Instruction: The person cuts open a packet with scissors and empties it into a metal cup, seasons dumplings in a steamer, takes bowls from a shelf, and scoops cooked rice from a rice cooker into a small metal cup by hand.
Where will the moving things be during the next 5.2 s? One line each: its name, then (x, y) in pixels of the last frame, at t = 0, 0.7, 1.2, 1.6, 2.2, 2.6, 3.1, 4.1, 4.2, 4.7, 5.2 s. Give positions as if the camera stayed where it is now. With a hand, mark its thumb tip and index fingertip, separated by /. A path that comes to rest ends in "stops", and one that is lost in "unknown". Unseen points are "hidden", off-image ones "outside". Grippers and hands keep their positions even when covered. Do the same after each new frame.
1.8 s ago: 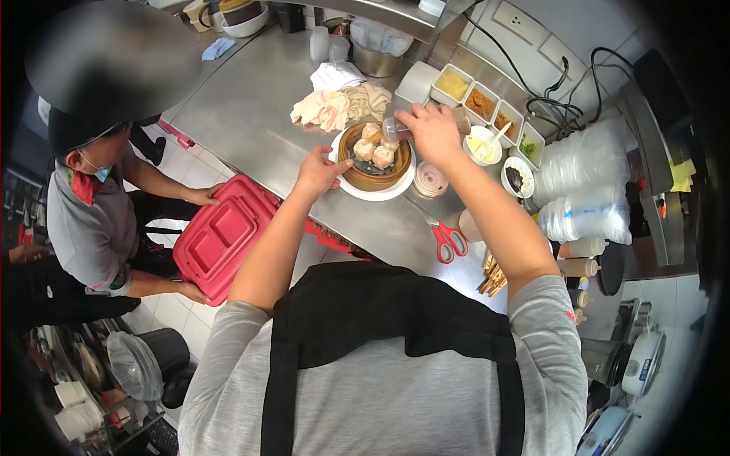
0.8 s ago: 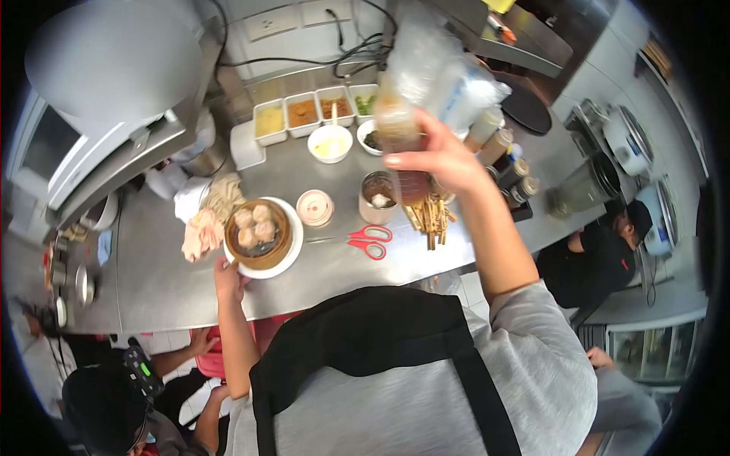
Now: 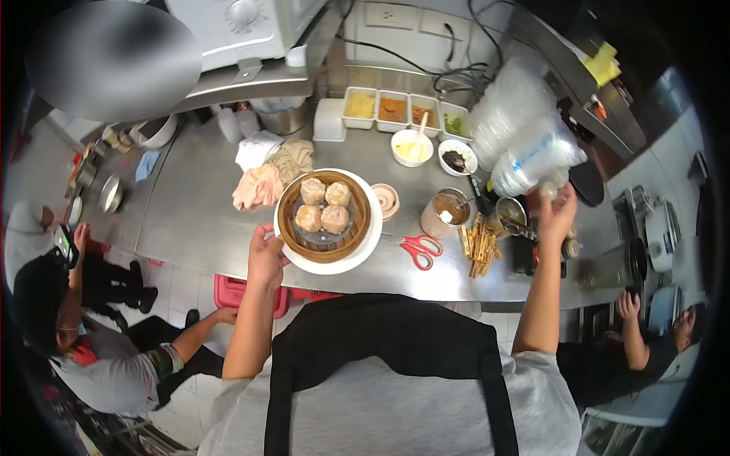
bamboo dumpling steamer on a white plate: (326, 219) (489, 271) (620, 235) (607, 198) (583, 171) stops
white paper order ticket: hidden hidden hidden hidden hidden hidden hidden (374, 236) (317, 202) (259, 146) (263, 151)
left hand: (284, 234)/(280, 225) (440, 240)/(444, 227) (458, 216)/(452, 193) (547, 226)/(530, 206) (607, 193)/(599, 168) (603, 87)/(600, 58) (613, 89)/(607, 60) (359, 239)/(342, 210) (309, 213)/(305, 195) (255, 150)/(245, 144) (316, 228)/(301, 206)
right hand: (540, 194)/(558, 187) (513, 312)/(510, 290) (618, 270)/(617, 258) (604, 213)/(605, 210) (581, 180)/(580, 178) (585, 171)/(584, 174) (668, 174)/(670, 165) (396, 262)/(385, 234) (390, 271)/(377, 245) (431, 275)/(427, 263) (504, 273)/(503, 267)

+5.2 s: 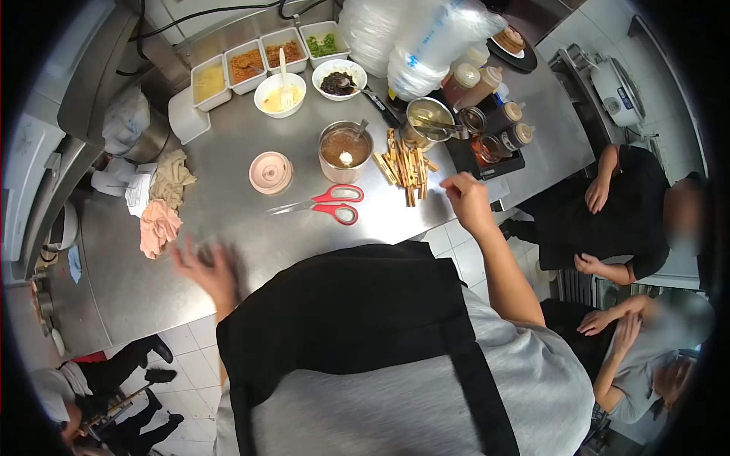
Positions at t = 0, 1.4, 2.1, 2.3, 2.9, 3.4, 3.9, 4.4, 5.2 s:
bunch of wooden clothespins: (405, 168) (415, 170) (416, 169) (420, 170) (431, 170) stops
left hand: (216, 243)/(189, 233) (283, 254)/(264, 231) (281, 255)/(261, 232) (278, 255)/(257, 234) (331, 248)/(310, 239) (384, 248)/(357, 250) unknown
right hand: (447, 191)/(442, 185) (401, 201)/(410, 194) (440, 205)/(446, 197) (444, 198)/(449, 189) (521, 169)/(524, 165) (544, 185)/(547, 179) (556, 182)/(559, 174) (557, 179)/(559, 175) (557, 172)/(558, 167)

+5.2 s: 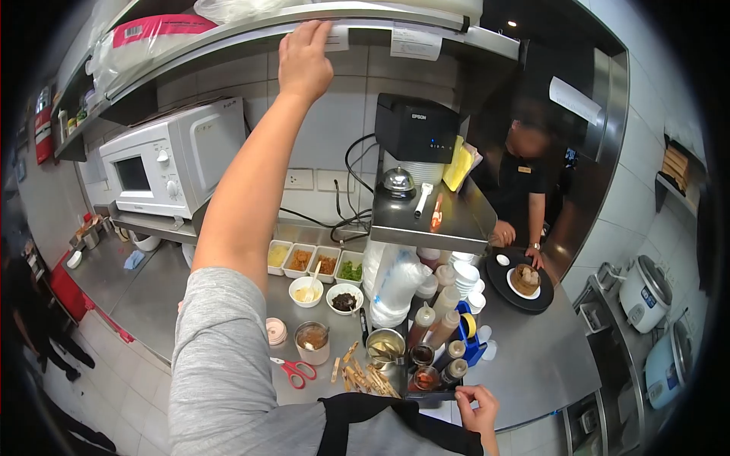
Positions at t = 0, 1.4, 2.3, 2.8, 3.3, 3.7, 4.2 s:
right hand: (458, 395)/(461, 391) outside unknown

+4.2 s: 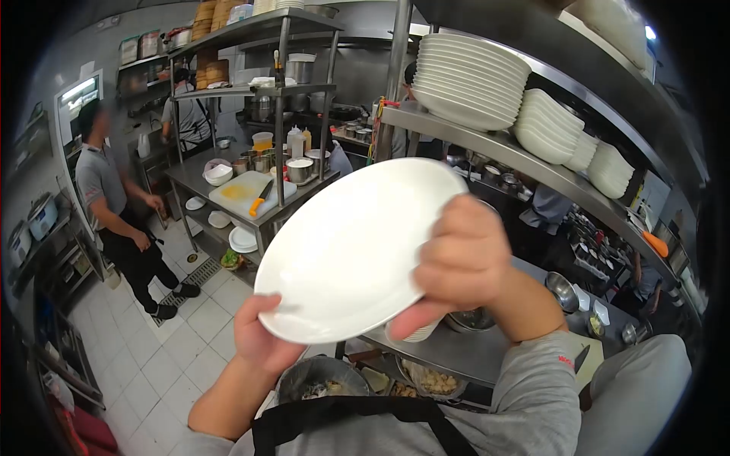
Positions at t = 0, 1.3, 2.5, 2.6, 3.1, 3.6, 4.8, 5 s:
large white plate: (363, 251) (193, 367) (103, 411) (82, 397) (60, 363) (35, 319) (28, 312) (25, 309)
large white plate: (474, 50) (537, 83) (76, 408) (78, 393) (57, 360) (33, 317) (27, 311) (24, 308)
left hand: (270, 295)/(302, 260) (173, 412)/(178, 395) (93, 443)/(94, 425) (84, 430)/(84, 413) (57, 382)/(59, 380) (31, 330)/(33, 331) (28, 315)/(29, 321) (24, 310)/(24, 316)
right hand: (403, 311)/(425, 254) (615, 98)/(620, 107) (73, 406)/(80, 393) (69, 375)/(74, 368) (62, 342)/(59, 331) (47, 294)/(47, 291) (45, 215)/(49, 207) (52, 204)/(56, 202)

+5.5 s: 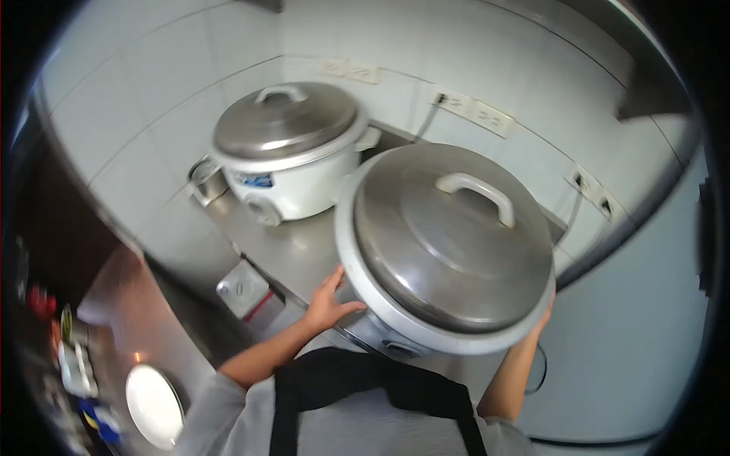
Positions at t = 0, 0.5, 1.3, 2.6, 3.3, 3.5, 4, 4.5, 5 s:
blue rice cooker: (445, 256) (455, 233) (334, 223) stops
steel rice cooker lid: (285, 119) (285, 119) (285, 119) (480, 166) (446, 156) stops
white plastic rice paddle: (217, 169) (217, 169) (217, 169) (217, 169) (217, 169) (217, 169) (217, 169) (207, 141) (200, 130)
left hand: (361, 307)/(342, 261) (388, 278)/(368, 232) (258, 224)/(245, 203) (114, 258)/(101, 247) (140, 423)/(127, 424) (121, 400)/(107, 395) (147, 223)/(145, 218) (208, 165)/(205, 166) (193, 165)/(193, 166)
right hand: (549, 285)/(546, 270) (550, 260)/(545, 251) (285, 100)/(288, 89) (482, 119)/(488, 123) (255, 68)/(265, 60) (190, 145)/(192, 140) (198, 148)/(200, 148) (198, 126)/(199, 128) (196, 111)/(197, 112)

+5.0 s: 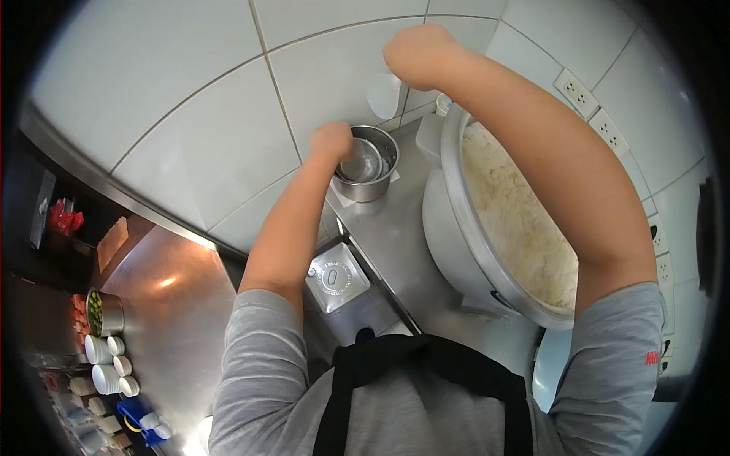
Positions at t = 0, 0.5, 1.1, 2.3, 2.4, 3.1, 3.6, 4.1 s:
white plastic rice paddle: (386, 93) (398, 98) (365, 150) (443, 63) (498, 83) (569, 209) (566, 218) (572, 212)
small metal cup: (360, 161) (360, 163) (355, 159) (354, 129) (355, 159) (327, 129) (311, 106) (320, 119)
left hand: (343, 145)/(341, 143) (348, 142)/(348, 138) (345, 134)/(347, 124) (338, 138)/(356, 116) (343, 153)/(359, 138) (321, 128)/(321, 130) (279, 109)/(324, 98) (299, 106)/(337, 109)
right hand: (419, 70)/(414, 71) (431, 78)/(430, 79) (384, 137)/(382, 132) (506, 73)/(495, 70) (575, 101)/(566, 93) (613, 241)/(609, 239) (627, 261)/(622, 259) (616, 251)/(615, 253)

